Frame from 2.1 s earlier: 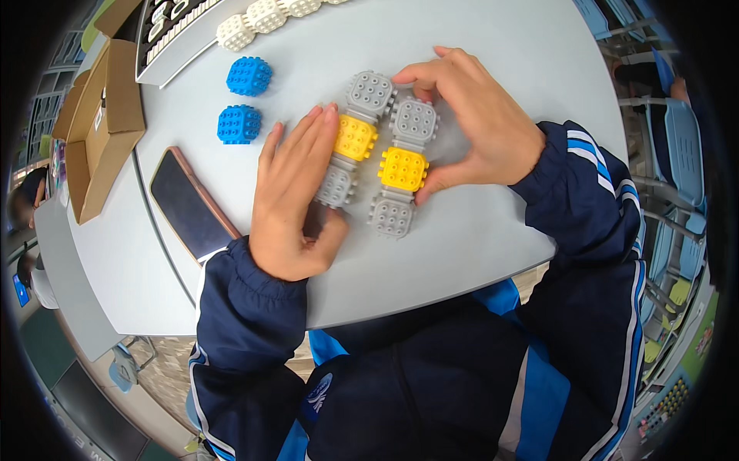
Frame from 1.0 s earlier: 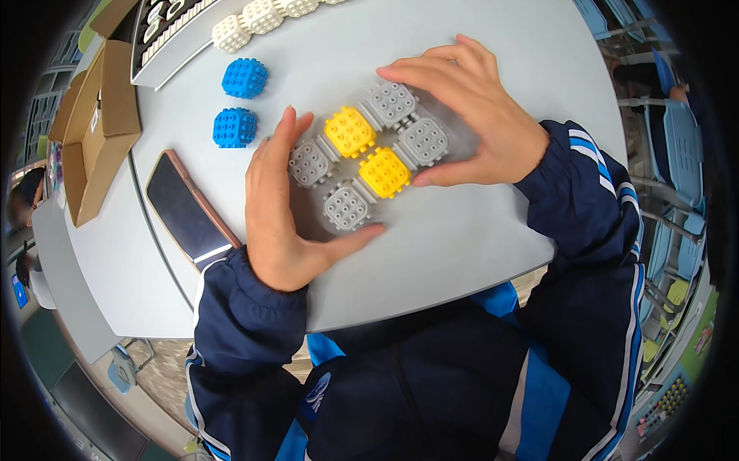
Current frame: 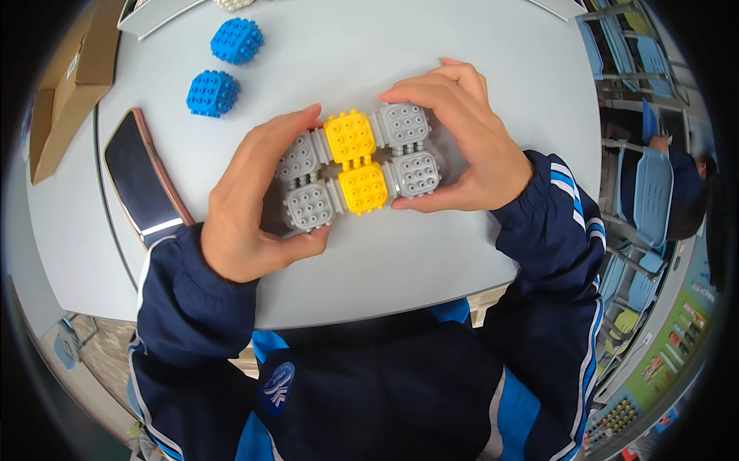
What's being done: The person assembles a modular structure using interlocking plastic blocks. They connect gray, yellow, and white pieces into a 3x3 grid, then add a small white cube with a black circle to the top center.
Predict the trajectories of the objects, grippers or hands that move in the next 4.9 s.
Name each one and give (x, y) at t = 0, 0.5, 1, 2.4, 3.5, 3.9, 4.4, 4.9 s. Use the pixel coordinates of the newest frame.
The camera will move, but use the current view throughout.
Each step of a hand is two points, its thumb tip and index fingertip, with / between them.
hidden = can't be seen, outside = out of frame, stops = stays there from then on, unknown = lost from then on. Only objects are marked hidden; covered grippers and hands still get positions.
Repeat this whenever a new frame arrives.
gray-yellow-gray block strip: (349, 137) (353, 126) (353, 118) (337, 97) stops
gray-yellow-gray block strip: (363, 188) (373, 177) (374, 186) (363, 189) stops
left hand: (314, 216)/(318, 111) (324, 216)/(320, 101) (304, 192)/(298, 133) (336, 253)/(132, 90) (278, 261)/(297, 279) (268, 209)/(287, 204) (243, 175)/(187, 150) (264, 172)/(256, 125)
right hand: (406, 191)/(384, 102) (405, 186)/(379, 90) (429, 159)/(404, 113) (386, 275)/(383, 238) (498, 121)/(479, 122) (433, 177)/(412, 192) (496, 45)/(503, 19) outside

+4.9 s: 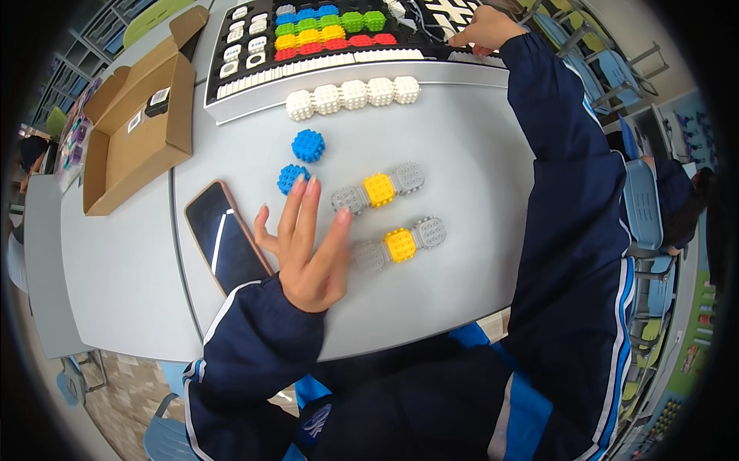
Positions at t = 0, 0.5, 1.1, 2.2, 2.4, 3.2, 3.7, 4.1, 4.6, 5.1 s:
left hand: (331, 239)/(342, 204) (332, 241)/(360, 207) (331, 241)/(364, 206) (332, 237)/(362, 204) (332, 239)/(360, 207) (330, 236)/(360, 210) (330, 239)/(357, 209) (330, 234)/(356, 211) (331, 234)/(359, 212) (341, 224)/(350, 192)
right hand: (452, 45)/(475, 41) (446, 54)/(471, 48) (434, 57)/(451, 36) (424, 61)/(451, 33) (423, 64)/(450, 39) (433, 57)/(447, 43) (440, 61)/(449, 42) (444, 55)/(454, 41) (466, 45)/(463, 23) (452, 191)/(437, 168)

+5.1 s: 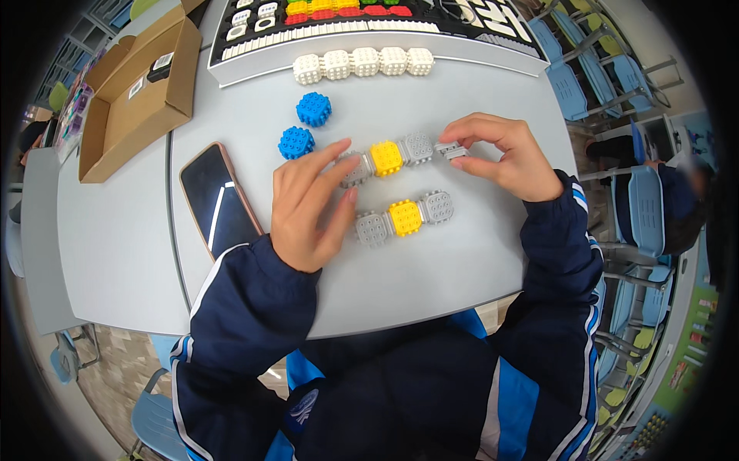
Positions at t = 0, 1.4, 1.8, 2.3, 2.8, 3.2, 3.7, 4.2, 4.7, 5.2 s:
gray-yellow-gray block strip: (386, 158) (380, 155) (379, 153) (384, 159) (385, 158) (383, 164) (378, 145) stops
small gray connector plate: (448, 146) (420, 151) (419, 148) (421, 161) (420, 161) (417, 165) (414, 147) stops
small gray connector plate: (455, 153) (434, 160) (439, 148) hidden hidden hidden hidden (443, 179) (424, 189) (427, 199)
left hand: (341, 194)/(353, 159) (407, 168)/(404, 115) (402, 162)/(403, 117) (399, 171)/(406, 126) (398, 171)/(407, 127) (396, 176)/(410, 132) (393, 160)/(400, 106) (415, 234)/(411, 176) (410, 230)/(408, 188) (408, 238)/(410, 197)
right hand: (460, 167)/(446, 142) (432, 171)/(426, 150) (439, 159)/(428, 143) (430, 171)/(420, 129) (420, 171)/(417, 129) (426, 166)/(421, 139) (447, 143)/(427, 117) (439, 192)/(430, 174) (428, 211)/(416, 183) (430, 238)/(420, 195)

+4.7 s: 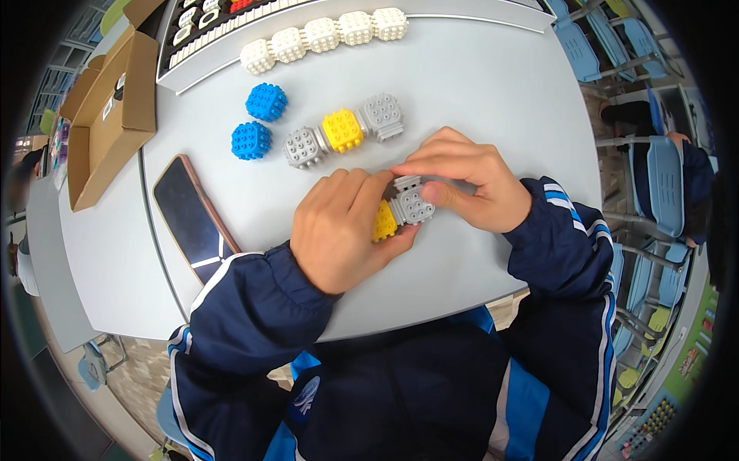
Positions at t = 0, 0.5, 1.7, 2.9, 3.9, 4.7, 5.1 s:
small gray connector plate: (389, 131) (389, 131) (389, 131) (389, 131) hidden hidden (386, 112)
small gray connector plate: (406, 183) (413, 194) (425, 191) stops
small gray connector plate: hidden hidden hidden hidden (339, 179) (349, 165) (400, 74)
left hand: (399, 225)/(391, 179) (397, 235)/(395, 189) (338, 233)/(338, 190) (355, 257)/(338, 198) (315, 187)/(303, 129) (332, 176)/(305, 127) (334, 170)/(303, 133)
right hand: (417, 205)/(401, 172) (423, 233)/(407, 186) outside outside (346, 186)/(335, 167) (360, 173)/(343, 160) (398, 91)/(392, 69)

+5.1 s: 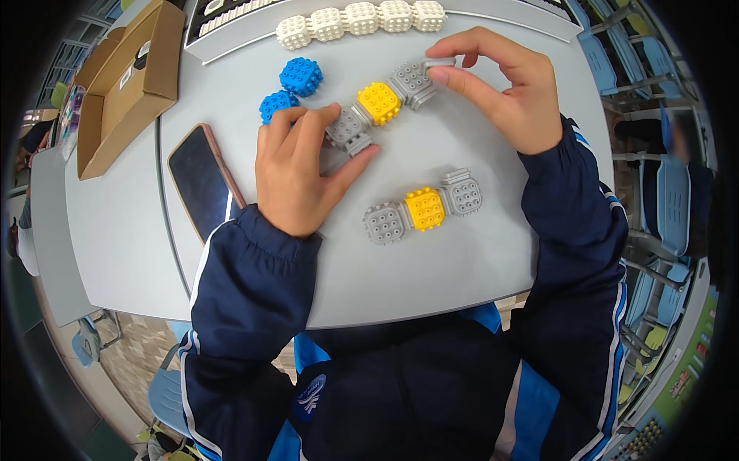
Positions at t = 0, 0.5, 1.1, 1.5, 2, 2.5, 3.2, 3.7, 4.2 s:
gray-yellow-gray block strip: (379, 103) (395, 101) (385, 103) stops
gray-yellow-gray block strip: (425, 209) (425, 209) (425, 209) (424, 222) (426, 220) (424, 219) (426, 194) (439, 214) (438, 225)
small gray connector plate: (423, 98) (438, 98) (430, 102) stops
small gray connector plate: (457, 176) (457, 176) hidden hidden hidden hidden hidden (478, 193) (478, 202)
small gray connector plate: (359, 145) (375, 143) (359, 141) stops
small gray connector plate: (440, 62) (463, 69) (413, 155) (379, 213) (381, 211) (381, 212) (379, 192) (395, 199) (395, 211)
white studded cube: (428, 16) (428, 16) (428, 16) (428, 16) (428, 16) (428, 16) (428, 16) (455, 33) (432, 175)
left hand: (362, 151)/(335, 111) (372, 146)/(354, 114) (357, 156)/(340, 102) (356, 208)/(340, 145) (371, 255)/(362, 199) (368, 253)/(368, 205) (374, 233)/(374, 187) (373, 241)/(388, 186) (372, 250)/(384, 176)
right hand: (436, 78)/(433, 57) (452, 79)/(459, 60) (399, 195)/(385, 172) (400, 256)/(375, 207) (403, 257)/(376, 205) (399, 257)/(376, 208) (434, 178)/(420, 129) (466, 39)/(464, 25) (448, 174)/(440, 153)

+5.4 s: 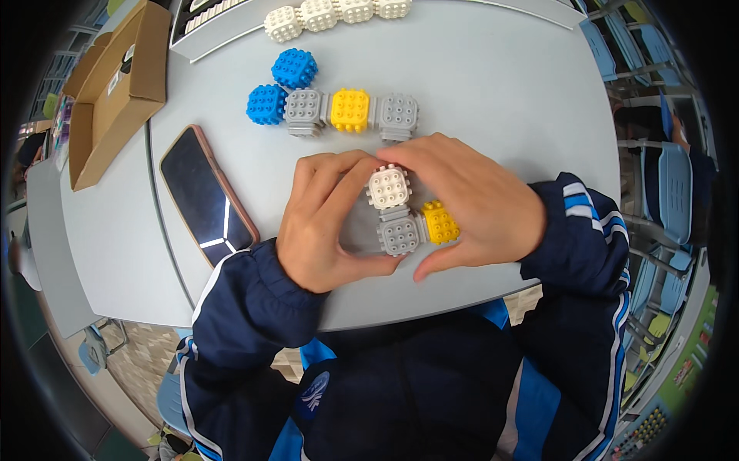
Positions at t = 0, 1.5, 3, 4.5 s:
gray-yellow-gray block strip: (350, 111) (430, 130) (417, 97) (410, 95)
small gray connector plate: (395, 135) (478, 147) (461, 119) (456, 112)
small gray connector plate: (303, 129) (386, 165) (372, 122) (372, 122)
left hand: (382, 247)/(380, 160) (383, 252)/(351, 135) (390, 261)/(397, 195) (397, 251)/(396, 160)
right hand: (416, 251)/(391, 165) (493, 152)/(469, 128) (464, 105)/(461, 76) outside

